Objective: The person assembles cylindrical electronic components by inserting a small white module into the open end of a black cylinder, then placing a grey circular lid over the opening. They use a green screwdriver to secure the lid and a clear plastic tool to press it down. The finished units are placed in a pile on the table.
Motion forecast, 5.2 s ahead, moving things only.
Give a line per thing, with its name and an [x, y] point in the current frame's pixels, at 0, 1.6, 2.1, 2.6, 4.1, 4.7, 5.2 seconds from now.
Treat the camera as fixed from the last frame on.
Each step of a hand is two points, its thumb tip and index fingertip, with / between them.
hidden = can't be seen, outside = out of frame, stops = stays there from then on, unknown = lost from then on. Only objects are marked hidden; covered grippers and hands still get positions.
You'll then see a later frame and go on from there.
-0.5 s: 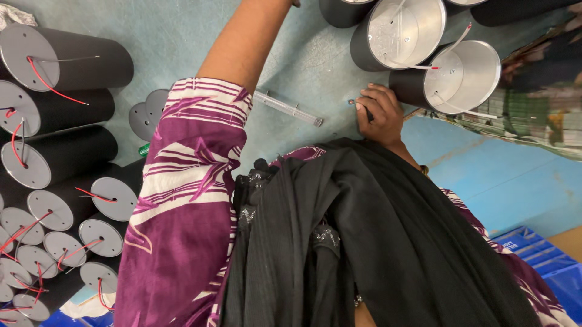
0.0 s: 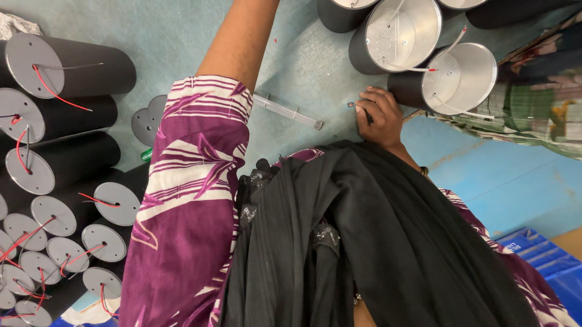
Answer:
thin white tube: hidden hidden [325, 128] [406, 167] [399, 78] [317, 164] [400, 164]
open black cylinder with silver interior: [396, 36] [396, 36] [396, 36] [380, 64] [249, 99] stops
right hand: [357, 104]/[357, 102] [353, 111]/[353, 107] [314, 138]/[306, 128] [368, 178]/[374, 164] [354, 126]/[354, 116] [324, 194]/[314, 184] [378, 186]/[372, 180]

